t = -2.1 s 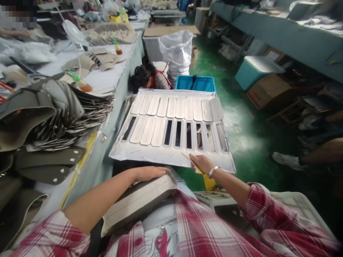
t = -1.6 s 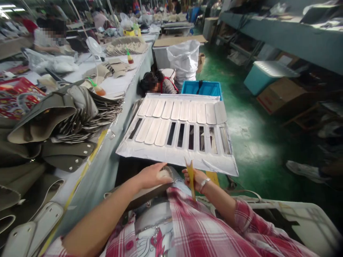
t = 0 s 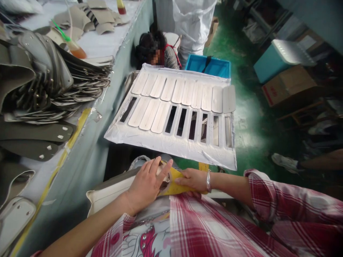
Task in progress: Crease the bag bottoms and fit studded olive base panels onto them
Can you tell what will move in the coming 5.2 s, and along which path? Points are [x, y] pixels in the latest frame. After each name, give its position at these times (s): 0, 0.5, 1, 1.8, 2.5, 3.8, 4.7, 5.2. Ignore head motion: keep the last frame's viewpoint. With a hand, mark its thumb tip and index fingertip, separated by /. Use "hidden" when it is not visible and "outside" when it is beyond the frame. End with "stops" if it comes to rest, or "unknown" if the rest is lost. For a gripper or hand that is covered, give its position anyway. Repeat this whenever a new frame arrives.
olive bag with cream bottom seam: [122, 190] [118, 191] [114, 190] [114, 196] [113, 187] [114, 193] [114, 197] [125, 186]
yellow forked creasing tool: [176, 183] [175, 182] [182, 179] [175, 180] [170, 181] [161, 158] [119, 170] [95, 172]
left hand: [158, 182]/[171, 162] [169, 192]/[165, 161] [167, 188]/[161, 157] [156, 184]/[165, 159] [154, 180]/[160, 153] [164, 183]/[160, 163] [76, 202]/[81, 185] [72, 200]/[94, 186]

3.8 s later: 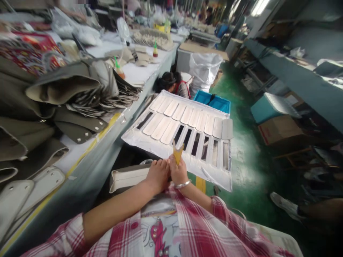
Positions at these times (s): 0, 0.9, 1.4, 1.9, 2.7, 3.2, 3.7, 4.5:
olive bag with cream bottom seam: [133, 177] [138, 176] [143, 173] [154, 180] [149, 175] [145, 171] [142, 172] [146, 180]
yellow forked creasing tool: [177, 155] [141, 159] [122, 158] [117, 158] [125, 161] [131, 160] [149, 157] [139, 206]
left hand: [173, 179]/[172, 163] [108, 174]/[111, 163] [99, 175]/[114, 171] [113, 193]/[114, 188] unknown
right hand: [171, 155]/[172, 160] [127, 154]/[137, 156] [100, 167]/[114, 163] [98, 172]/[112, 167] [102, 171]/[117, 168] [110, 166]/[122, 166] [131, 153]/[144, 158] [134, 200]/[141, 206]

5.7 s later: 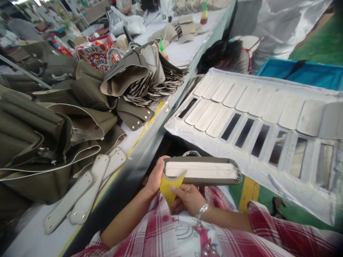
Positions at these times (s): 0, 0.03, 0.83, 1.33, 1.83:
olive bag with cream bottom seam: [201, 172] [201, 172] [200, 175] [208, 183] [193, 177]
yellow forked creasing tool: [170, 189] [170, 189] [169, 195] [244, 179] [251, 138]
right hand: [170, 186]/[169, 192] [170, 185]/[170, 192] [170, 190]/[171, 198] [250, 177]/[240, 175] [242, 142]/[232, 138]

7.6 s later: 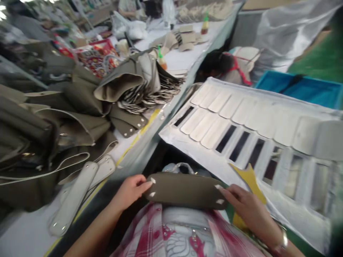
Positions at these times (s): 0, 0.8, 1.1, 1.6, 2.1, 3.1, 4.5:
olive bag with cream bottom seam: [183, 173] [168, 174] [175, 175] hidden hidden hidden hidden
studded olive base panel: [185, 191] [178, 190] [176, 190] [178, 195] [181, 191] [179, 192] [172, 190]
left hand: [150, 182]/[142, 190] [144, 182]/[139, 188] [147, 184]/[142, 182] [223, 215]/[218, 182] [226, 213]/[219, 183] [218, 211]/[217, 180] [143, 183]/[137, 190]
right hand: [218, 189]/[225, 200] [210, 188]/[218, 198] [214, 187]/[222, 199] [220, 191]/[230, 202] [221, 192]/[230, 200] [212, 191]/[221, 178] [153, 199]/[154, 174]

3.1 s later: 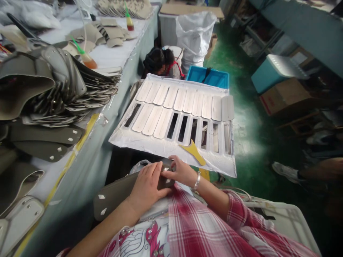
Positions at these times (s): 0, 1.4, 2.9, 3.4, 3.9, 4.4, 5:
studded olive base panel: [131, 190] [121, 193] [122, 194] [128, 194] [128, 188] [129, 187] [132, 195]
left hand: [167, 188]/[161, 163] [86, 203]/[82, 214] [89, 204]/[98, 192] [156, 199]/[148, 171] [156, 191]/[150, 170] [152, 194]/[144, 167] [127, 184]/[125, 185]
right hand: [162, 174]/[169, 159] [105, 213]/[100, 186] [100, 204]/[101, 188] [154, 158]/[151, 166] [159, 190]/[159, 161] [153, 177]/[156, 164] [136, 182]/[146, 176]

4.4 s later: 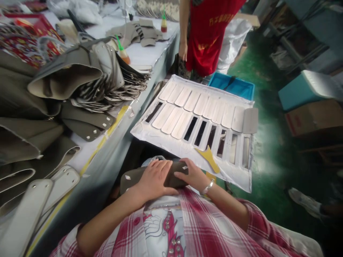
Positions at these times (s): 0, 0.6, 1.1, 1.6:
olive bag with cream bottom seam: hidden [155, 196] [153, 206] [154, 197]
studded olive base panel: [154, 178] [156, 185] [154, 190] [154, 184]
left hand: [176, 189]/[170, 163] [155, 175]/[151, 175] [151, 192]/[147, 174] [148, 200]/[144, 174]
right hand: [177, 173]/[180, 162] [162, 174]/[170, 172] [160, 201]/[159, 172] [152, 201]/[147, 176]

